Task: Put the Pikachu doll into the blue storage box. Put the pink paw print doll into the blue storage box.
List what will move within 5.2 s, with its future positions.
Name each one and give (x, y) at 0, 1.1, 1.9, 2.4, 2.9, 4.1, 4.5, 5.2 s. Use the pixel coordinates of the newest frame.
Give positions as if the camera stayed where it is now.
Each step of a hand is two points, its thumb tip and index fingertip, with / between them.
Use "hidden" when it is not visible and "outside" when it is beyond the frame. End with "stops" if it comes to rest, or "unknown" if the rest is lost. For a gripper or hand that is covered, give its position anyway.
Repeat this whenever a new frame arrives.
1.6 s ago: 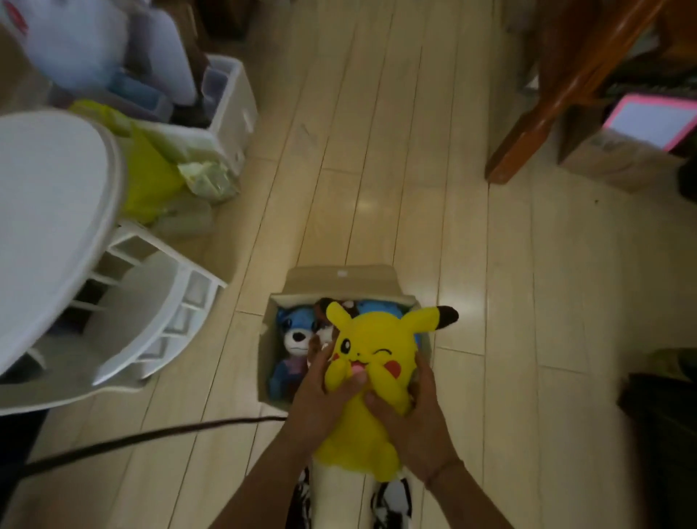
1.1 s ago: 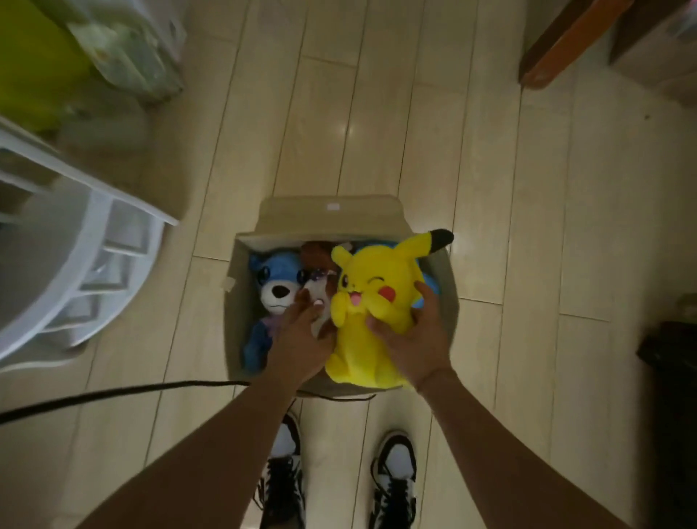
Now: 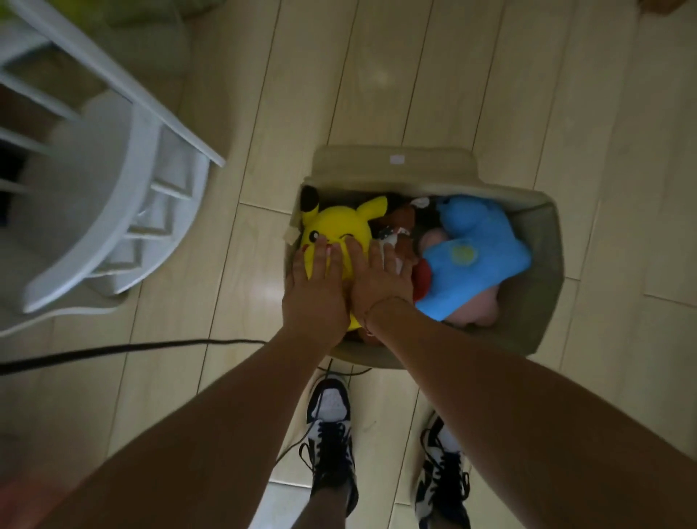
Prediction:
yellow Pikachu plush: (338, 256) hidden hidden hidden hidden hidden hidden (363, 409)

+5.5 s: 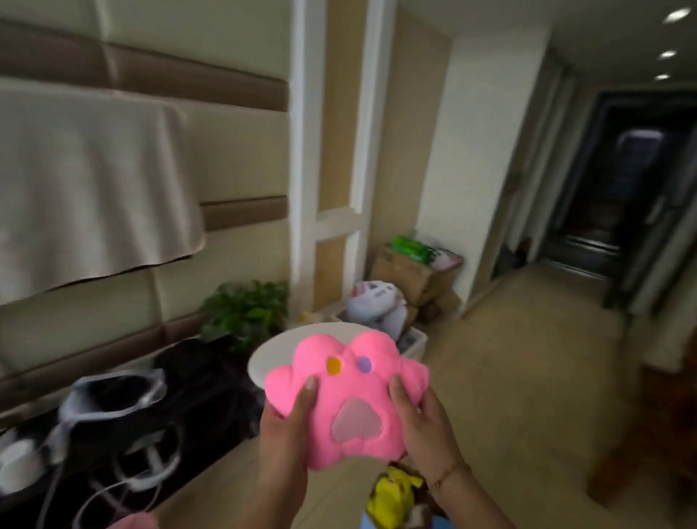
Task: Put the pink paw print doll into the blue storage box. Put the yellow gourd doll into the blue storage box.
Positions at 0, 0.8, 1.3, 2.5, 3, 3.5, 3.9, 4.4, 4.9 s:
bright pink paw print plush: (347, 398) (457, 440) (438, 504) (431, 497) stops
left hand: (317, 379)/(311, 375) (446, 421)/(437, 418) (428, 505)/(415, 481) (366, 472)/(353, 452) (144, 527)/outside outside unknown
right hand: (392, 379)/(388, 378) (471, 452)/(489, 459) outside/(455, 523) (380, 473)/(385, 470) (172, 508)/(173, 483) outside unknown

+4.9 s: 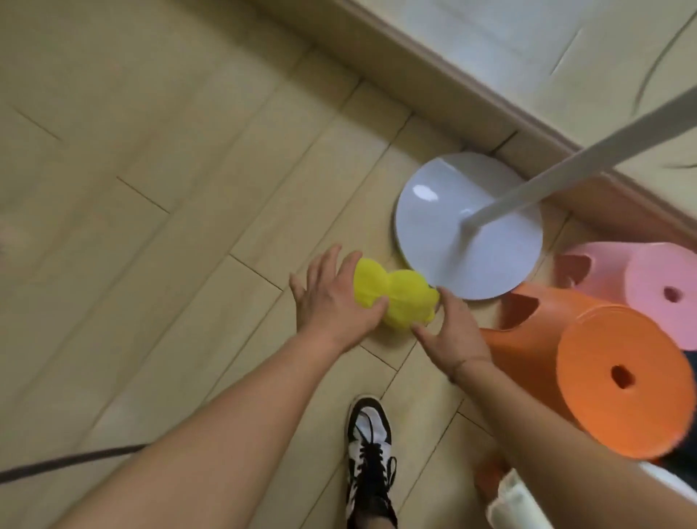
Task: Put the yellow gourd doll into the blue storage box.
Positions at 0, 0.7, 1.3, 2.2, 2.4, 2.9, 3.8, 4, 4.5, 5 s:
yellow gourd plush: (392, 292) (375, 300) (68, 283) outside outside outside outside outside outside outside
left hand: (387, 295)/(357, 249) (337, 310)/(327, 243) outside outside outside outside unknown
right hand: (410, 324)/(438, 287) (332, 268)/(336, 276) outside outside outside outside unknown

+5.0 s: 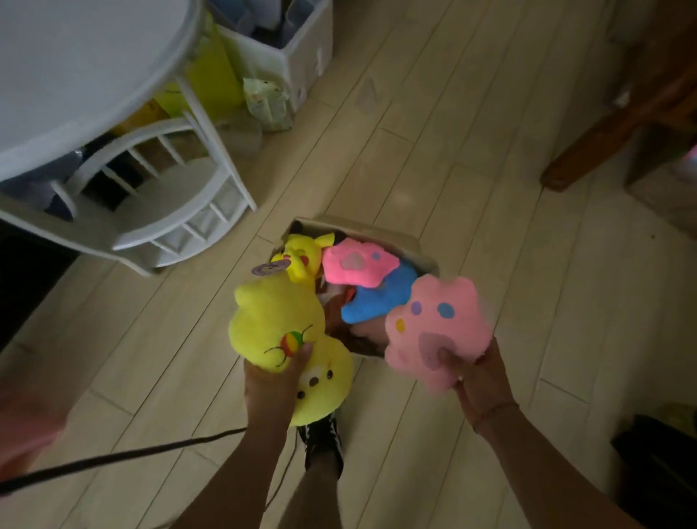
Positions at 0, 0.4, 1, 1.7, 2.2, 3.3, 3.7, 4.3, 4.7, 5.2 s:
yellow gourd plush: (292, 347) (304, 284) (319, 297) (396, 328) (410, 298) (404, 303) (417, 294) (418, 302) stops
pale pink paw print plush: (438, 330) (378, 333) (366, 337) (365, 332) stops
left hand: (310, 344)/(277, 334) (315, 274)/(290, 268) (330, 291)/(303, 270) (373, 292)/(370, 278) (405, 327)/(396, 295) (350, 322)/(351, 266) (358, 297)/(358, 269) (340, 279)/(334, 246) (338, 281)/(331, 252) (335, 270)/(317, 229)
right hand: (434, 356)/(452, 322) (381, 328)/(373, 302) (357, 331)/(367, 313) (409, 295)/(422, 308) (416, 270)/(438, 255) (386, 280)/(399, 258) (380, 288)/(389, 268) (345, 310)/(351, 276) (343, 308)/(349, 276) (378, 277)/(397, 240)

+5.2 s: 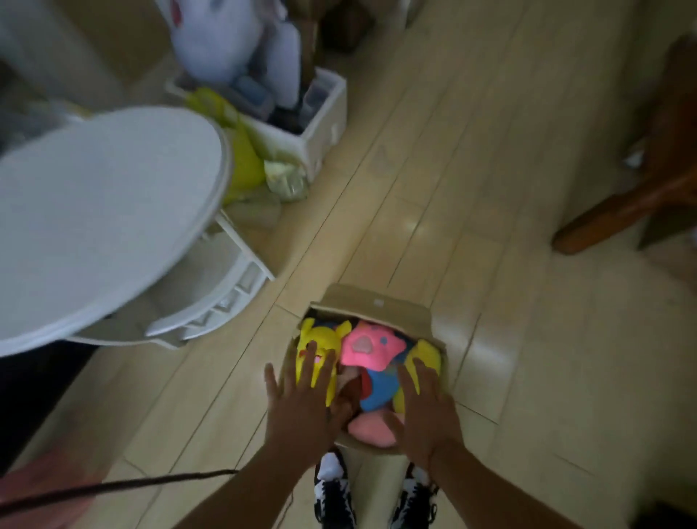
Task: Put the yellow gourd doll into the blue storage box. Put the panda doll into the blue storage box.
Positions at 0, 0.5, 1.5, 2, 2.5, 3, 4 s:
left hand: (345, 406)/(328, 360) outside unknown
right hand: (383, 409)/(400, 365) outside unknown

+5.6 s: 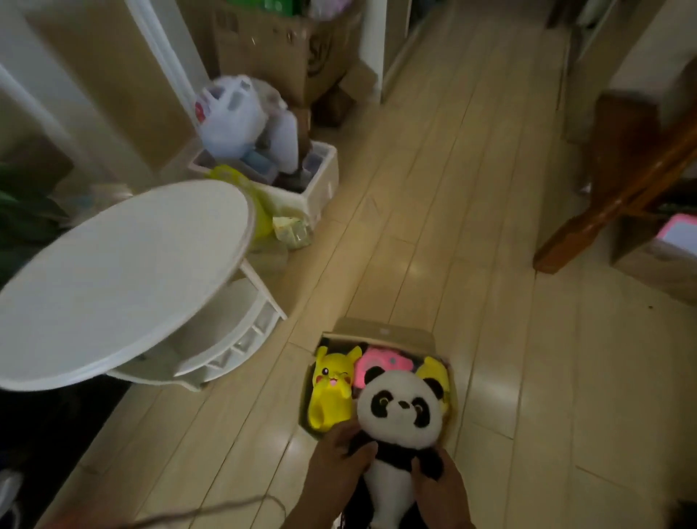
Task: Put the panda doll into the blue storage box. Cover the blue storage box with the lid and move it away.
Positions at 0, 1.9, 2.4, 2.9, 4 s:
black and white panda plush: (396, 442) (393, 370) (393, 370) hidden hidden
blue fabric storage box with flap lid: (378, 390) (393, 396) (422, 354) (420, 356) (424, 380)
left hand: (374, 450)/(367, 431) (353, 352)/(330, 345) (375, 292)/(357, 305) (344, 291)/(365, 308) (377, 373)/(364, 379)
right hand: (415, 464)/(418, 450) (449, 335)/(447, 329) (477, 298)/(475, 285) (483, 341)/(479, 325) (473, 397)/(497, 400)

